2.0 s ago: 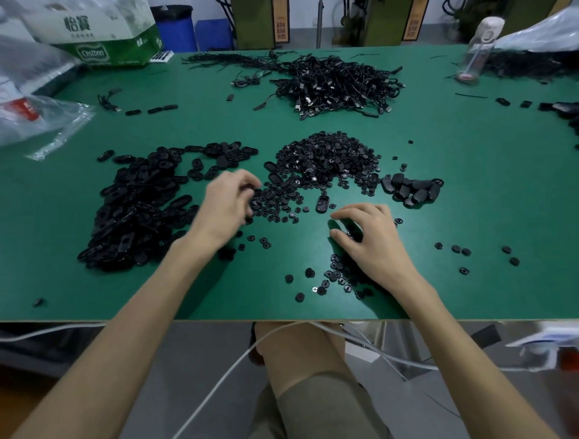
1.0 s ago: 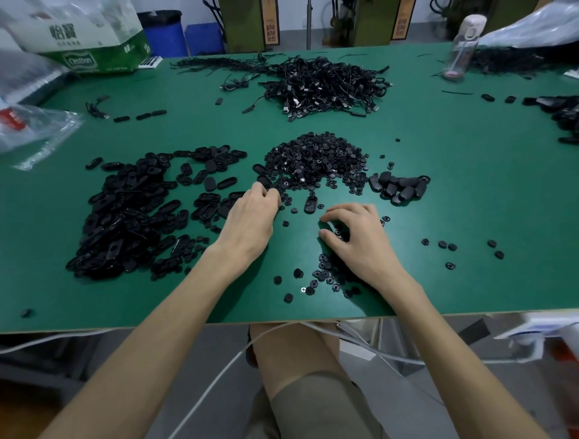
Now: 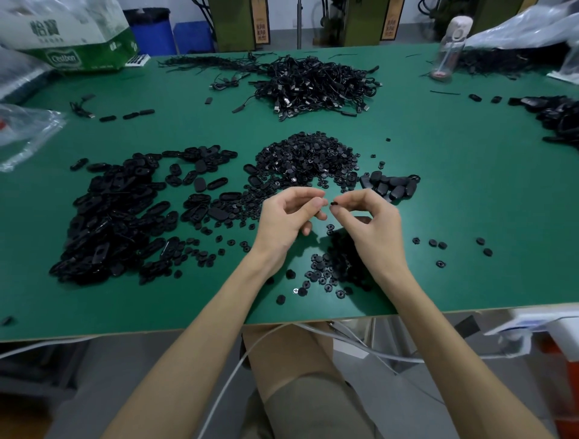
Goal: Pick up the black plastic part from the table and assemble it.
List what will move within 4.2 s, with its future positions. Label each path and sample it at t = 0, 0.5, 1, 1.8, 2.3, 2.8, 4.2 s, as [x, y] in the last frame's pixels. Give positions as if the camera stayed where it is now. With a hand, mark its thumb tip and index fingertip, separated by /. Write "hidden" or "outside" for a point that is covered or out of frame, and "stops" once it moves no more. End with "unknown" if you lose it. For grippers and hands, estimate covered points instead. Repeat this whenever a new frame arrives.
black oval plastic shell: hidden [311, 199] [326, 200] [315, 196] [324, 199] [329, 201] [329, 208]
left hand: [318, 203]/[319, 197] [310, 209]/[312, 190] [324, 210]/[326, 197] [313, 199]/[317, 189] [317, 196]/[320, 196] [327, 209]/[327, 204] [324, 215]/[329, 214]

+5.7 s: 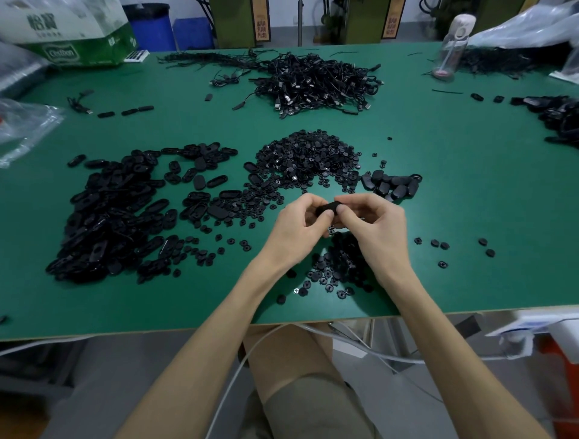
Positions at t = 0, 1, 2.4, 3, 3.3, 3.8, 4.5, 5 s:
black oval plastic shell: [328, 208] [326, 199] [338, 202] [334, 199] [321, 194] [333, 202] [335, 204] [332, 208]
left hand: [328, 211]/[329, 212] [326, 207]/[329, 206] [329, 213]/[335, 206] [323, 206]/[334, 202] [313, 201]/[319, 195] [326, 209]/[334, 204] [325, 210]/[332, 208] [327, 212]/[332, 211]
right hand: [341, 210]/[337, 202] [331, 209]/[334, 203] [344, 206]/[345, 203] [341, 206]/[347, 197] [340, 206]/[346, 198] [343, 206]/[347, 199] [335, 206]/[348, 193] [340, 209]/[337, 203]

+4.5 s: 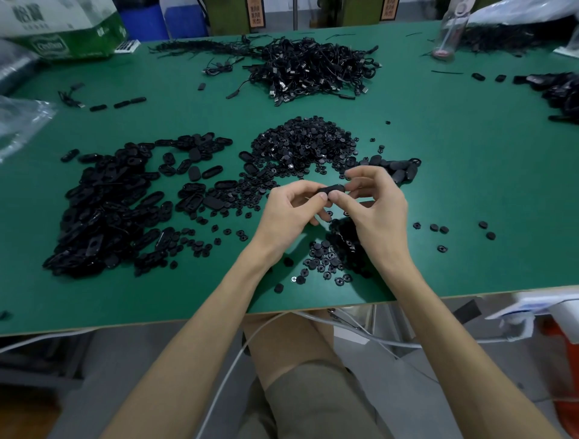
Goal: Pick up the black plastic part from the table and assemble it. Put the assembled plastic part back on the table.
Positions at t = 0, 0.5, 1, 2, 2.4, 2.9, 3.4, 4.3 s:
black oval plastic shell: [331, 190] [329, 194] [321, 199] [333, 180] [399, 153] [404, 147] stops
left hand: [321, 198]/[329, 195] [324, 199]/[329, 198] [319, 204]/[322, 200] [308, 185]/[312, 180] [243, 185]/[254, 178] [170, 236]/[161, 226] [239, 197]/[245, 192] [280, 203]/[273, 205]
right hand: [331, 193]/[345, 179] [336, 196]/[334, 189] [332, 201]/[328, 193] [350, 188]/[341, 170] [356, 193]/[385, 159] [339, 198]/[338, 175] [328, 203]/[323, 193] [328, 203]/[324, 191]

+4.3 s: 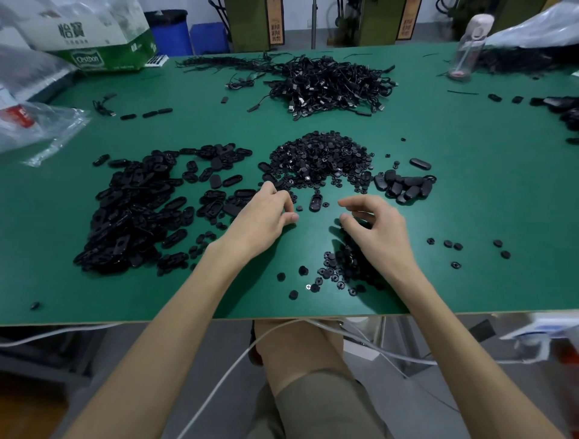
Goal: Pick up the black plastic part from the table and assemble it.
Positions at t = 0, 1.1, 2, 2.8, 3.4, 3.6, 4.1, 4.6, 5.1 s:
black oval plastic shell: hidden [313, 201] [327, 212] [340, 219] [334, 200] [338, 202] stops
left hand: [297, 212]/[289, 214] [331, 201]/[334, 189] [338, 225]/[339, 200] [336, 218]/[342, 203] [326, 201]/[325, 201] [330, 204]/[331, 203] [333, 208]/[335, 207] [335, 212]/[337, 209] [334, 214]/[335, 215]

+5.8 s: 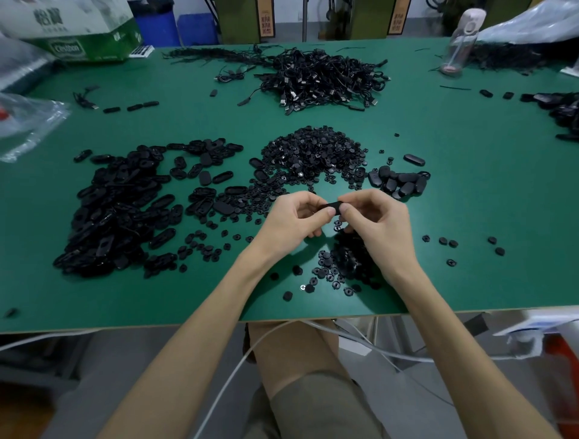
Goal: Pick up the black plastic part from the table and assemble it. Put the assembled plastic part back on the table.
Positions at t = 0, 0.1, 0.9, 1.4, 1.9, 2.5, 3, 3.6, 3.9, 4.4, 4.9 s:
black oval plastic shell: [331, 207] [329, 208] [322, 205] [379, 174] stops
black oval plastic shell: hidden hidden hidden hidden hidden hidden [310, 191] [311, 200] [311, 194] [333, 205] [336, 207]
left hand: [330, 211]/[328, 213] [328, 212]/[328, 214] [321, 209]/[324, 206] [199, 193]/[202, 193] [177, 199]/[184, 194] [300, 204]/[293, 201] [335, 189]/[334, 193] [336, 197]/[338, 195] [307, 205]/[320, 180] [332, 211]/[340, 178] [321, 202]/[332, 198]
right hand: [343, 207]/[341, 201] [341, 208]/[340, 203] [341, 215]/[330, 210] [370, 197]/[373, 173] [357, 204]/[355, 177] [359, 205]/[348, 192] [344, 202]/[340, 199] [342, 205]/[339, 206] [342, 202]/[342, 203] [352, 200]/[356, 198] [349, 203]/[354, 202]

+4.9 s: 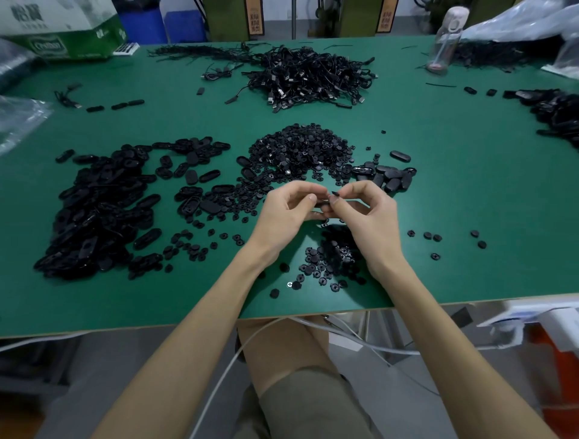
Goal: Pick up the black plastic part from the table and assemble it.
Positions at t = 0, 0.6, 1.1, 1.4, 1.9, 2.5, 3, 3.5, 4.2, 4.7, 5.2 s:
black oval plastic shell: [322, 204] [323, 202] [298, 190] [306, 190] [309, 195] [315, 197] [316, 197] [315, 198] [317, 195] [322, 196] [326, 201]
left hand: [308, 199]/[319, 195] [312, 201]/[317, 192] [288, 193]/[291, 186] [297, 190]/[294, 180] [294, 197]/[301, 186] [303, 196]/[307, 188] [305, 197]/[310, 188] [303, 195]/[307, 190] [305, 195]/[306, 191] [311, 201]/[311, 193] [323, 207]/[321, 198]
right hand: [334, 199]/[339, 198] [339, 204]/[338, 194] [311, 220]/[324, 206] [316, 216]/[319, 215] [329, 206]/[328, 200] [338, 199]/[337, 192] [337, 196]/[338, 192] [339, 194]/[335, 193] [334, 202]/[334, 195] stops

